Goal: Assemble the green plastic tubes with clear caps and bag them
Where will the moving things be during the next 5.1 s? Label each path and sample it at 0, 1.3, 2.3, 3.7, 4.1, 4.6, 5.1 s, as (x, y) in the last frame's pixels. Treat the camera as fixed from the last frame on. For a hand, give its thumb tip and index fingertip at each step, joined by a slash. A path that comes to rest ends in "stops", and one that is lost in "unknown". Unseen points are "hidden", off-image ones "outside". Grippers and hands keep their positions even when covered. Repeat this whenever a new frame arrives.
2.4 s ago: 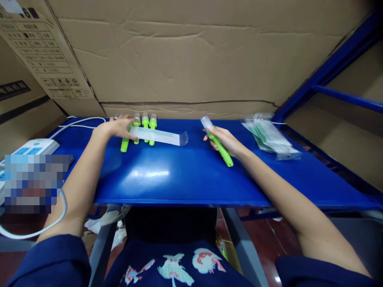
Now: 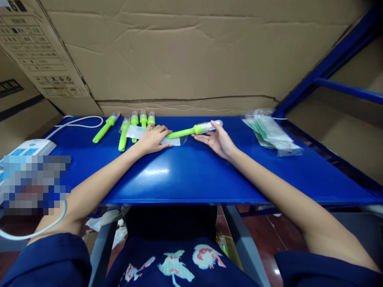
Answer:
green tube with clear cap: (194, 130) (187, 132) (187, 132) (179, 133) (177, 132) (173, 135) (178, 130)
clear plastic bag with paper insert: (156, 136) (154, 135) (154, 135) (155, 135) (151, 132) (149, 131) (153, 131)
left hand: (172, 144)/(172, 132) (160, 138)/(164, 132) (165, 134)/(166, 133) (156, 143)/(171, 127) (157, 134)/(170, 126) (160, 134)/(170, 130) (157, 141)/(173, 125)
right hand: (208, 118)/(203, 125) (201, 132)/(201, 127) (203, 132)/(202, 126) (196, 121)/(204, 135) (193, 121)/(199, 134) (188, 138)/(191, 135) (198, 129)/(197, 134)

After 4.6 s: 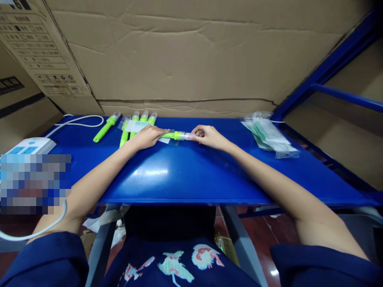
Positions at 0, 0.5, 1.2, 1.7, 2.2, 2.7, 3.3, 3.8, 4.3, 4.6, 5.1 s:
green tube with clear cap: (174, 136) (179, 131) (176, 132) (172, 134) (165, 136) (161, 137) (160, 137) (161, 137) (162, 134) (165, 131) (181, 139)
clear plastic bag with paper insert: (150, 131) (154, 132) (157, 133) (157, 135) (159, 136) (161, 138) (161, 137) (162, 137) (164, 134) (165, 131) (181, 140)
left hand: (161, 135)/(170, 131) (158, 141)/(174, 125) (163, 133)/(172, 126) (168, 134)/(172, 128) (174, 139)/(177, 132) (177, 142)/(179, 137) (176, 138)/(177, 135) (178, 139)/(179, 135) (178, 136)/(178, 132) (181, 129)/(180, 125) (183, 121)/(185, 121)
right hand: (188, 139)/(191, 136) (198, 130)/(197, 136) (193, 129)/(195, 139) (186, 139)/(190, 134) (188, 140)/(186, 134) (186, 140)/(185, 133) (184, 148)/(182, 131) (186, 137)/(189, 136) (188, 133)/(194, 124) (192, 118)/(187, 126) (185, 116)/(184, 120)

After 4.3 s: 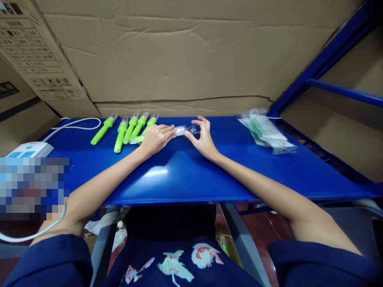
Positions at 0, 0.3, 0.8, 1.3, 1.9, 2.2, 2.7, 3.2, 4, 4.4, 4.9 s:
green tube with clear cap: (159, 135) (162, 131) (178, 139) (177, 142) (177, 146) (177, 146) stops
clear plastic bag with paper insert: (161, 135) (162, 131) (178, 140) (178, 144) (178, 147) stops
left hand: (175, 136)/(175, 132) (178, 129)/(177, 125) (179, 120)/(182, 121) (177, 119)/(179, 121) (175, 122)/(176, 121) (174, 122)/(176, 119) (175, 122)/(175, 120) (176, 123)/(174, 119) (176, 120)/(173, 119) (178, 117)/(175, 127) (179, 118)/(175, 127)
right hand: (186, 132)/(191, 123) (189, 117)/(184, 126) (181, 115)/(181, 119) (178, 116)/(174, 122) (178, 124)/(175, 120) (178, 123)/(177, 119) (178, 125)/(176, 120) (182, 119)/(176, 122) (176, 121)/(177, 126) (178, 121)/(180, 126) (178, 123)/(182, 128)

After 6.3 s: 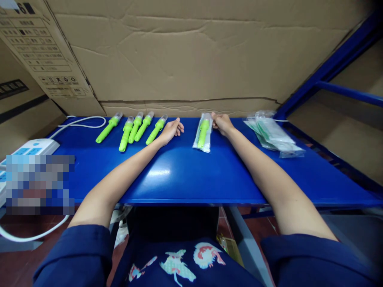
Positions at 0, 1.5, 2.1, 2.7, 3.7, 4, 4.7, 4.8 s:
green tube with clear cap: (203, 132) (216, 131) (216, 126) stops
clear plastic bag with paper insert: (203, 133) (217, 131) (217, 126) stops
clear plastic bag with paper insert: hidden hidden (275, 134) (272, 131) (270, 132) (267, 119) (255, 113) (251, 112)
left hand: (180, 115)/(182, 128) (182, 120)/(184, 131) (185, 124)/(186, 135) (187, 128)/(187, 137) stops
right hand: (209, 110)/(211, 118) (210, 120)/(213, 113) (246, 114)/(255, 112) (254, 124)/(269, 124) (256, 128)/(266, 126) (264, 125)/(272, 119) (255, 125)/(252, 113) (252, 124)/(250, 113)

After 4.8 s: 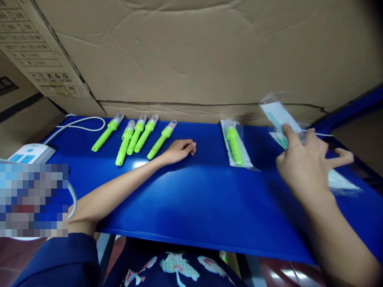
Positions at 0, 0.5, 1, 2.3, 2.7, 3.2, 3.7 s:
green tube with clear cap: (162, 140) (162, 140) (162, 140) (160, 138) (176, 139) (188, 144) (206, 134)
clear plastic bag with paper insert: (288, 129) (221, 122) (170, 130) (142, 109) (147, 122) (148, 133) (144, 129)
left hand: (197, 143)/(194, 153) (199, 136)/(197, 141) (190, 142)/(188, 125) (141, 101)/(148, 100) (139, 100)/(158, 104) (157, 114)/(164, 129) (151, 114)/(150, 128)
right hand: (286, 145)/(284, 127) (232, 143)/(221, 120) (190, 147)/(178, 125) (168, 134)/(158, 127) (179, 137)/(171, 132) (188, 150)/(189, 141) (203, 141)/(205, 131)

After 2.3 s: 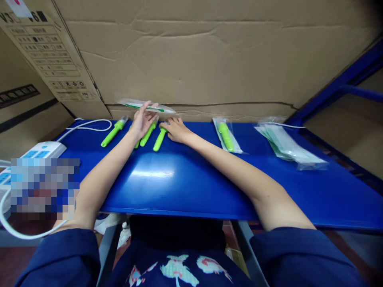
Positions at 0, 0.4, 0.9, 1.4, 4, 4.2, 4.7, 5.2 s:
green tube with clear cap: (161, 136) (176, 137) (186, 140) (202, 130) (165, 144) (160, 145) (161, 143) (165, 143)
clear plastic bag with paper insert: (147, 107) (151, 117) (153, 125) (149, 122) (159, 143) (157, 143) (160, 143) (165, 143)
left hand: (146, 102)/(151, 102) (145, 101)/(160, 104) (160, 112)/(166, 123) (154, 113)/(154, 123) (172, 139)/(170, 129) (175, 135)/(175, 129) (178, 133)/(183, 134) (178, 127)/(179, 129)
right hand: (169, 131)/(160, 126) (179, 133)/(171, 130) (187, 144)/(187, 136) (199, 134)/(200, 127) (194, 149)/(192, 140) (195, 150)/(190, 140) (195, 136)/(197, 143) (198, 136)/(202, 138)

